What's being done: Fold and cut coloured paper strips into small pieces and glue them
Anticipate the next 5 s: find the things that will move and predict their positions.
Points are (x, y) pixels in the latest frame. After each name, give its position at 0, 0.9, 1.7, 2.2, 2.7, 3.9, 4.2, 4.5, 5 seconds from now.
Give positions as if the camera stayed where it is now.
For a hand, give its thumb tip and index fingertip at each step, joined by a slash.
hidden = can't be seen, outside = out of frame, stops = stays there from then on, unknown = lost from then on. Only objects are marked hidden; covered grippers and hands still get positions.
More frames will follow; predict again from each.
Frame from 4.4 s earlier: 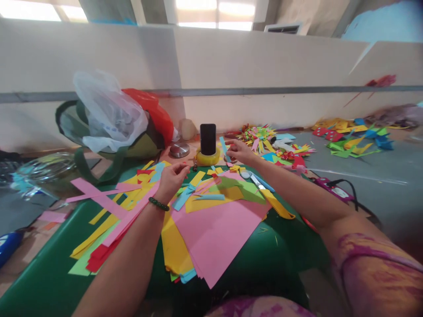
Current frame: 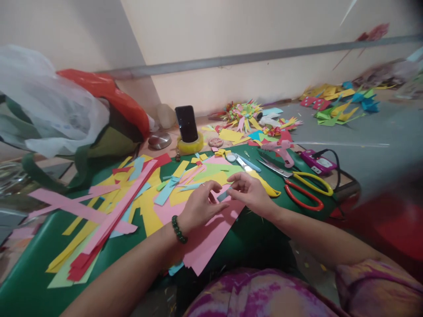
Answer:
small light blue paper strip: (222, 196) (222, 199) (222, 196) (218, 197) (217, 197) (216, 199) (218, 197) (214, 191) (216, 180)
pink hot glue gun: (282, 152) (282, 152) (282, 149) hidden hidden (241, 192) (283, 146) (274, 149) (276, 146)
left hand: (229, 202)/(221, 194) (223, 200)/(222, 204) (218, 201)/(218, 207) (215, 202)/(212, 213) (214, 202)/(211, 213) (213, 202)/(210, 214) (214, 203)/(211, 215) (212, 196)/(212, 203) (213, 188)/(217, 190)
right hand: (226, 191)/(228, 183) (220, 196)/(225, 188) (281, 157)/(290, 151) unknown

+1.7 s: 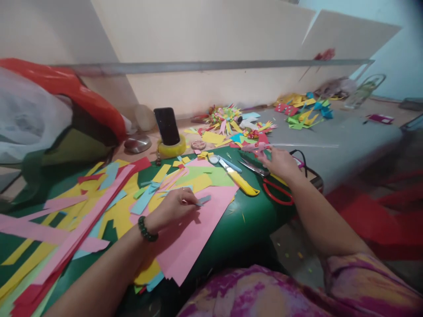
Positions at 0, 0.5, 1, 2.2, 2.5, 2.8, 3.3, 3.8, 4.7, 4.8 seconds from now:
small light blue paper strip: (204, 200) (200, 201) (199, 201) (199, 203) (201, 201) (196, 196) (197, 184) (209, 185) (204, 193) (204, 195)
pink hot glue gun: (259, 151) hidden hidden (222, 194) (258, 148) (252, 151) (254, 149) (252, 152) stops
left hand: (200, 205)/(201, 211) (198, 207)/(194, 218) (197, 207)/(193, 219) (196, 207)/(193, 219) (196, 207)/(194, 220) (194, 200)/(195, 207) (194, 193)/(198, 194) (199, 200)/(210, 202) (205, 199)/(199, 204) (205, 200)/(198, 204)

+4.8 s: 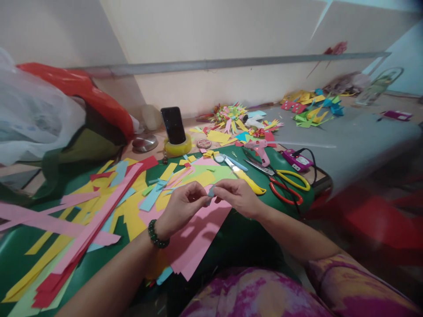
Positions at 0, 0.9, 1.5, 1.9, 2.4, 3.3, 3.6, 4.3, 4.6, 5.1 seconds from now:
small light blue paper strip: (211, 192) (213, 190) (214, 192) (213, 191) (214, 193) (202, 187) (205, 188) (207, 190) (208, 190) (204, 189)
scissors with red and yellow handles: (277, 178) (277, 178) (277, 178) (277, 178) (277, 178) (274, 178) (275, 179) (276, 177) (276, 177) (282, 188)
left hand: (212, 197)/(206, 201) (217, 195)/(212, 202) (216, 196)/(211, 203) (217, 200)/(211, 198) (217, 195)/(211, 201) (207, 187)/(200, 190) (209, 188)/(204, 193) (211, 190)/(205, 197) (211, 190)/(206, 198) (207, 186)/(208, 194)
right hand: (210, 190)/(211, 198) (211, 189)/(215, 181) (212, 191)/(213, 182) (213, 191)/(213, 180) (212, 194)/(211, 183) (282, 183)/(281, 177) (283, 191)/(278, 190) (292, 174)/(292, 179) (293, 174)/(290, 168) (284, 196)/(277, 176)

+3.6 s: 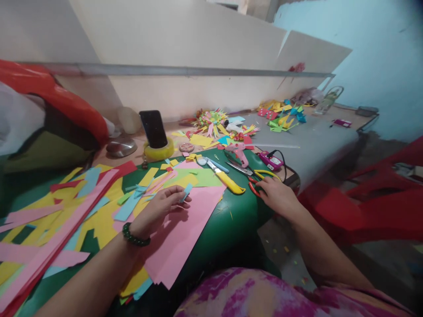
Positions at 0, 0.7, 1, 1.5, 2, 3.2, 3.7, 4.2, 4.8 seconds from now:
small light blue paper strip: (187, 191) (189, 193) (189, 193) (185, 193) (187, 191) (186, 200) (148, 178) hidden hidden
scissors with red and yellow handles: (252, 179) (254, 177) (254, 177) (259, 186) (246, 211) (248, 198) (261, 184) (247, 182) (270, 183)
left hand: (191, 191)/(186, 197) (192, 193)/(187, 200) (192, 193)/(188, 201) (188, 189)/(190, 198) (190, 189)/(191, 198) (189, 193)/(187, 202) (150, 174)/(148, 178) (129, 176)/(129, 180) (113, 193)/(113, 197)
right hand: (260, 189)/(257, 189) (267, 173)/(267, 178) (268, 174)/(266, 168) (261, 194)/(255, 176) (242, 238)/(231, 205) (237, 208)/(237, 194) (263, 187)/(260, 178) (246, 185)/(241, 178) (214, 200)/(208, 196)

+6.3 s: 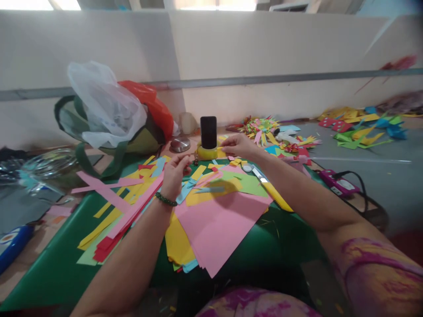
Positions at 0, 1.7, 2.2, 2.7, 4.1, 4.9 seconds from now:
scissors with red and yellow handles: hidden hidden (316, 205) (312, 221) (281, 228) (311, 199)
small yellow paper piece: (222, 144) (228, 184) (228, 181) (229, 182) (236, 191) (184, 165)
left hand: (190, 156)/(190, 156) (235, 187)/(229, 189) (234, 185)/(226, 188) (236, 186)/(229, 189) (243, 197)/(239, 200) (188, 170)/(183, 168)

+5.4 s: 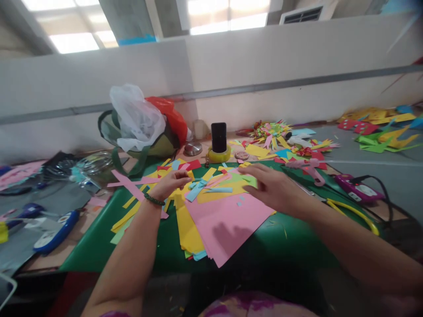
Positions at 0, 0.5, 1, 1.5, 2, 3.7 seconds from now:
left hand: (194, 180)/(189, 181) (180, 176)/(178, 179) (191, 181)/(189, 180) (190, 181)/(194, 175) (204, 185)/(206, 186) (145, 285)/(149, 268)
right hand: (244, 186)/(234, 172) (262, 155)/(263, 161) (302, 208)/(298, 202) (262, 213)/(259, 213) (262, 214)/(259, 214) (225, 198)/(226, 197)

